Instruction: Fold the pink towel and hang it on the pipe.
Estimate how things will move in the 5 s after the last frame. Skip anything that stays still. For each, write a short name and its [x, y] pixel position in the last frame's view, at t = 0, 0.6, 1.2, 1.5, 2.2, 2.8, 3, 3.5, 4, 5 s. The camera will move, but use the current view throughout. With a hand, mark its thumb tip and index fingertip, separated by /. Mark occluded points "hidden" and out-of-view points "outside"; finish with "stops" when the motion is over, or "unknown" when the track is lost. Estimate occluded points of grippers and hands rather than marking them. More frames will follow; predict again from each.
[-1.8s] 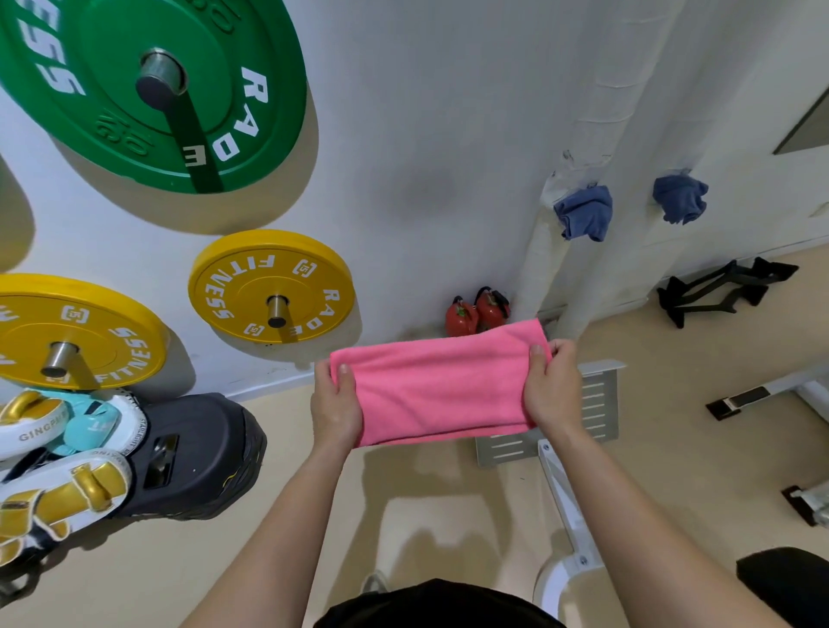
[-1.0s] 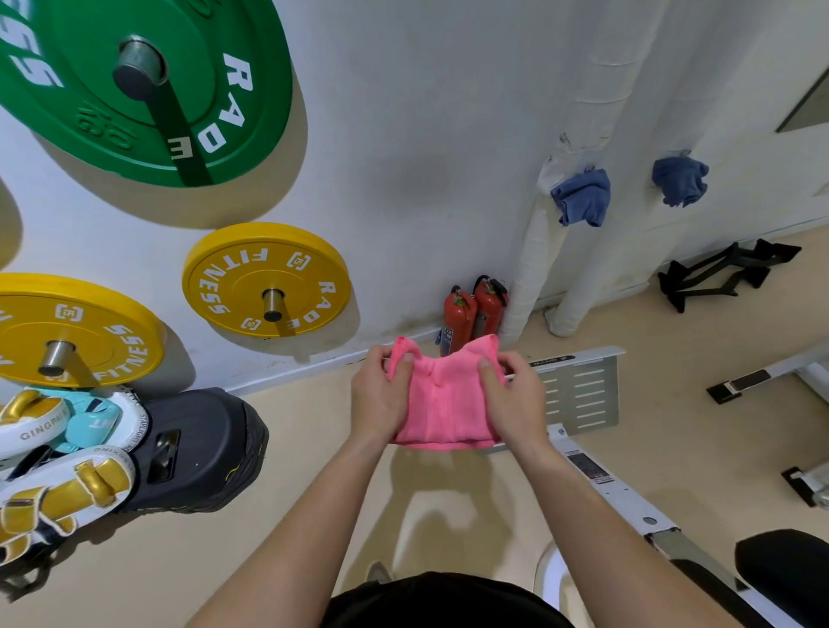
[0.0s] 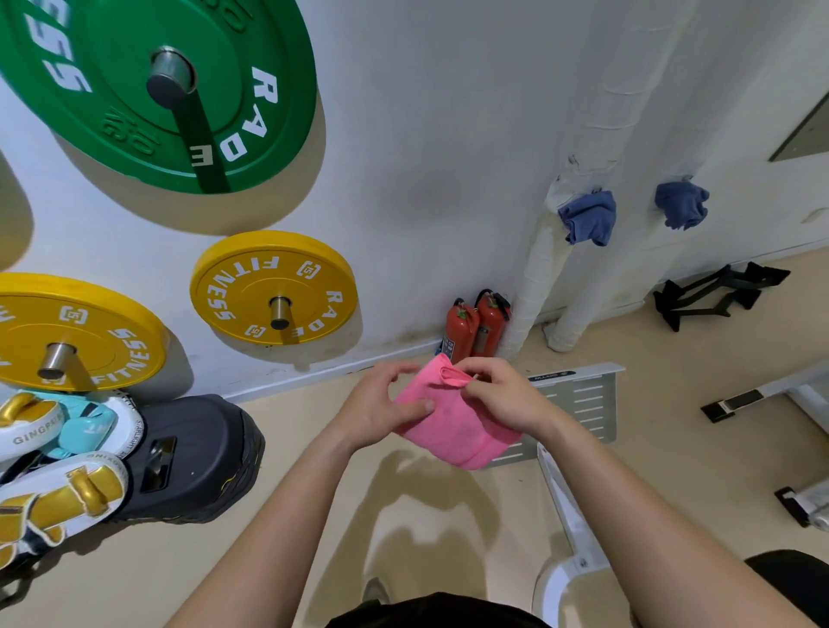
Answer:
pink towel: [453, 417] [462, 359] [623, 181] [752, 12] outside outside outside outside outside outside
left hand: [432, 407]/[423, 376] [430, 348]/[426, 344] [606, 140]/[590, 149] outside outside outside outside outside outside outside
right hand: [468, 392]/[444, 389] [482, 307]/[483, 314] [676, 142]/[665, 151] outside outside outside outside outside outside outside

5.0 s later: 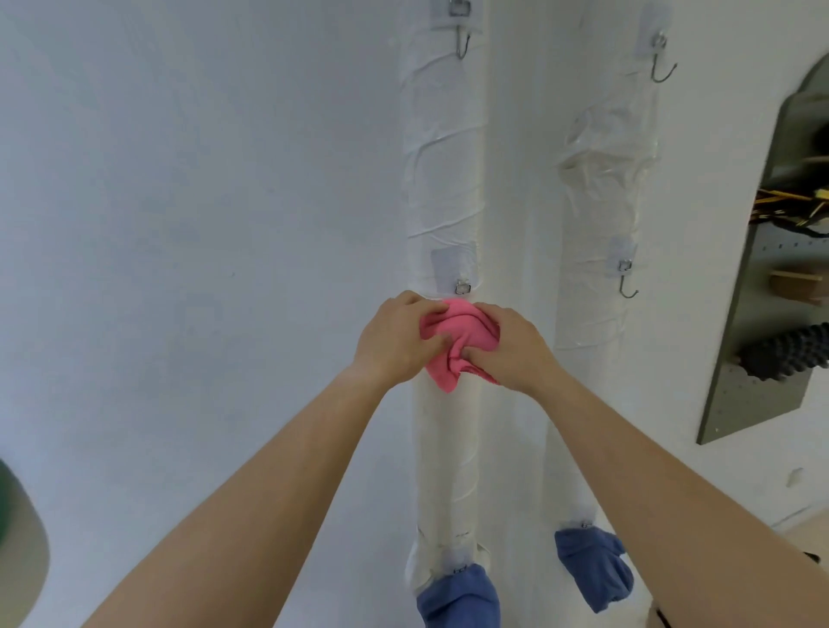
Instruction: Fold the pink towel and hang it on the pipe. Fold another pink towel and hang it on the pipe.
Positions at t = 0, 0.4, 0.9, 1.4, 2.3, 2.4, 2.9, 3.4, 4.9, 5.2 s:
pink towel: [460, 341] [464, 342] [480, 352] stops
left hand: [448, 334]/[448, 305] [446, 319]/[436, 286] [369, 373]/[354, 334] outside unknown
right hand: [460, 350]/[470, 310] [480, 322]/[488, 281] [418, 383]/[422, 337] outside unknown

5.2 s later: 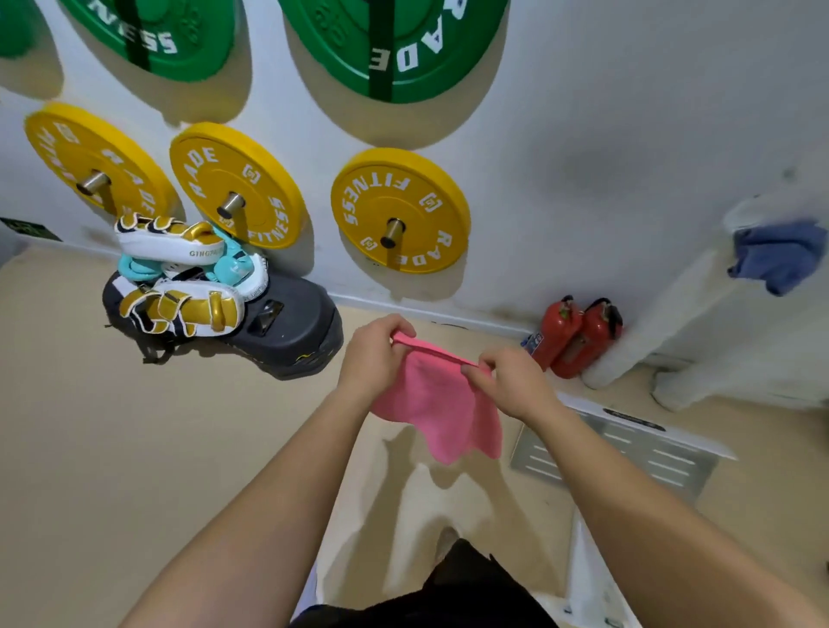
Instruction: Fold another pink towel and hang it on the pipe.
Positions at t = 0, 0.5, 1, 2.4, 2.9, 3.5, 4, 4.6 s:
pink towel: [438, 399] [557, 338] [547, 291] [632, 302] [644, 321] [644, 315] [612, 310] [617, 315]
left hand: [402, 345]/[414, 340] [529, 281]/[531, 286] [529, 207]/[527, 211] [621, 220]/[632, 212] [654, 255]/[656, 255] [625, 243]/[632, 233] [644, 255]/[653, 256] [655, 242]/[660, 244]
right hand: [466, 367]/[492, 385] [590, 290]/[614, 310] [625, 295]/[635, 305] [710, 277]/[702, 289] [708, 283]/[725, 290] [708, 268]/[706, 265] [670, 281]/[658, 273] [660, 250]/[664, 247]

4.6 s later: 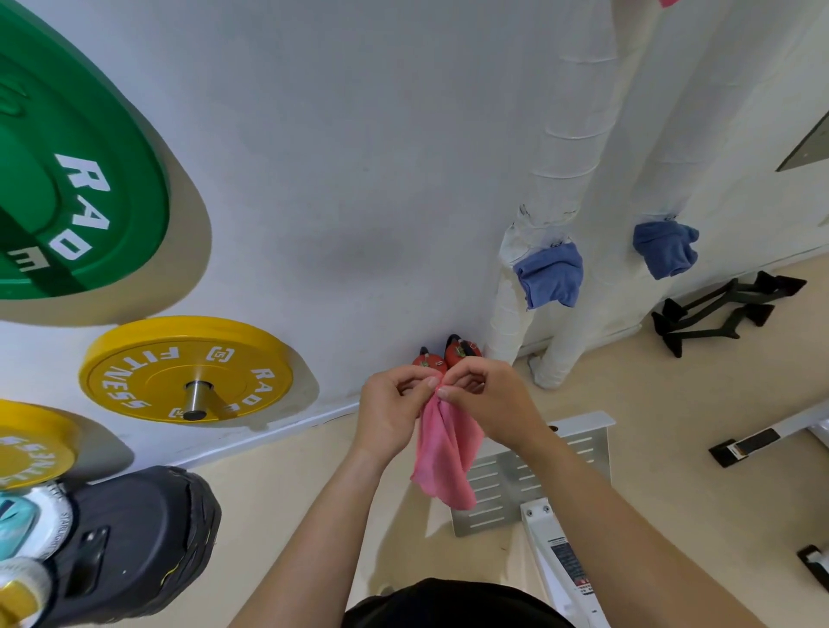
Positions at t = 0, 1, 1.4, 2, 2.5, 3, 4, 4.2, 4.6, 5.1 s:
pink towel: [446, 443] [415, 445] [414, 426] [396, 415] [399, 427] [422, 396] [448, 440] [441, 446] [426, 427] [450, 435]
left hand: [434, 381]/[440, 380] [418, 389]/[430, 387] [388, 364]/[396, 360] [313, 349]/[317, 338] [316, 345]/[323, 334] [328, 351]/[337, 344] [432, 409]/[430, 404] [434, 413]/[436, 403] [405, 412]/[418, 392] [401, 423]/[397, 397]
right hand: [441, 392]/[443, 389] [435, 415]/[434, 412] [450, 429]/[440, 425] [462, 421]/[466, 415] [484, 437]/[476, 451] [514, 388]/[504, 393] [447, 398]/[437, 397] [441, 402]/[430, 396] [443, 398]/[432, 393] [463, 389]/[451, 385]

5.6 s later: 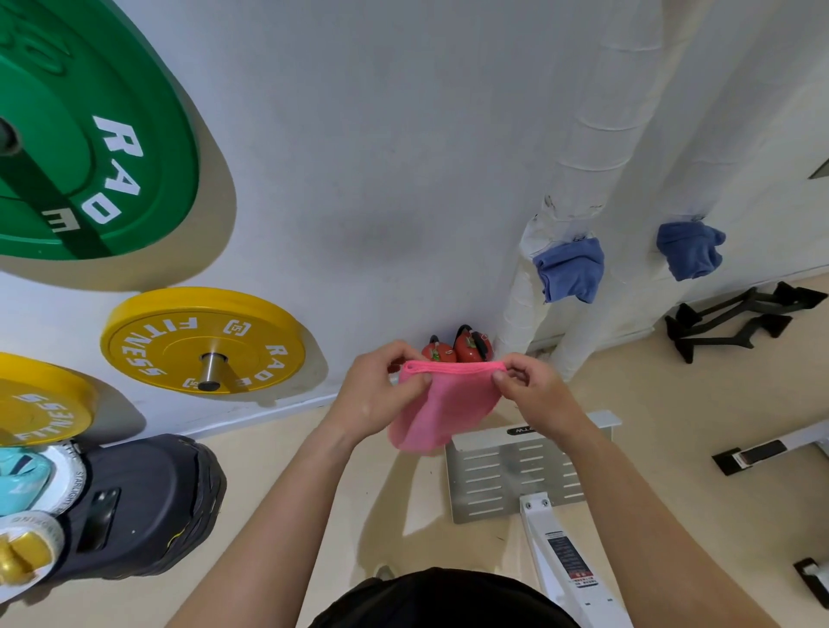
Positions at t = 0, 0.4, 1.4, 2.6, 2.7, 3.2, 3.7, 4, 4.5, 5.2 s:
pink towel: [444, 401] [454, 392] [455, 358] [442, 402] [438, 399] [421, 387] [415, 378] [455, 358] [639, 246] outside
left hand: [425, 375]/[425, 370] [429, 352]/[424, 347] [379, 381]/[372, 374] [436, 368]/[447, 375] [430, 365]/[444, 374] [414, 372]/[422, 365] [383, 344]/[389, 344] [419, 317]/[416, 325] [604, 197]/[592, 208] outside
right hand: [495, 374]/[487, 379] [470, 371]/[466, 353] [550, 296]/[547, 308] [451, 390]/[441, 394] [451, 390]/[429, 390] [445, 395]/[427, 368] [450, 389]/[457, 384] [498, 332]/[496, 334] [711, 202]/[700, 226] outside

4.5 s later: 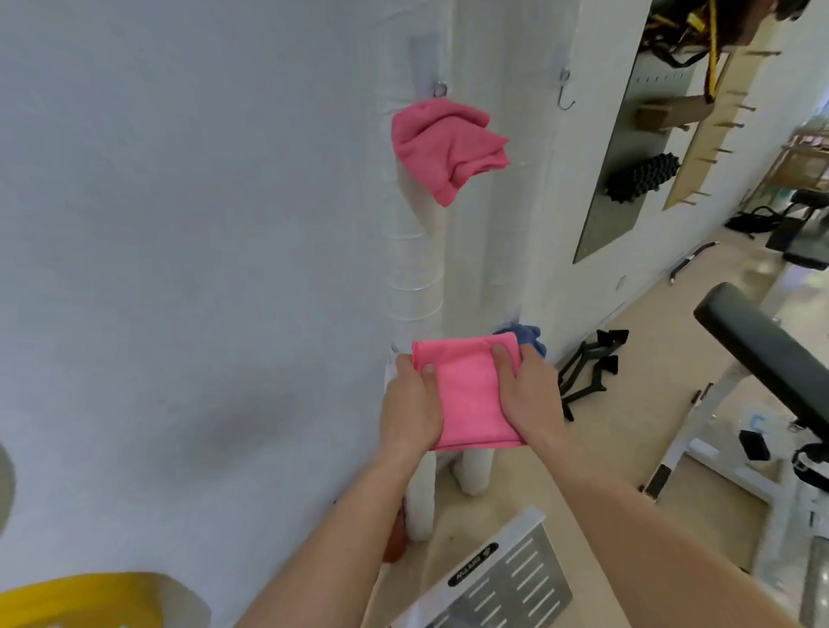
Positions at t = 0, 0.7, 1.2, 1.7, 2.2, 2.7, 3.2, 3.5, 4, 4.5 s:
pink towel: [469, 392] [591, 116] [566, 108] [567, 117] [571, 114] [569, 114] [567, 115] [570, 115] [565, 120] [573, 116]
left hand: [424, 362]/[420, 370] [557, 100]/[550, 106] [538, 92]/[534, 95] [539, 111]/[536, 109] [573, 120]/[560, 87] [565, 114]/[558, 95] [563, 114]/[562, 100] [570, 109]/[565, 99] [562, 124]/[557, 105] [560, 122]/[561, 100]
right hand: [504, 344]/[506, 360] [614, 88]/[625, 68] [589, 85]/[595, 78] [577, 99]/[575, 84] [583, 116]/[569, 101] [569, 128]/[570, 91] [567, 127]/[572, 107] [571, 126]/[569, 101] [575, 133]/[570, 108] [588, 114]/[576, 122]

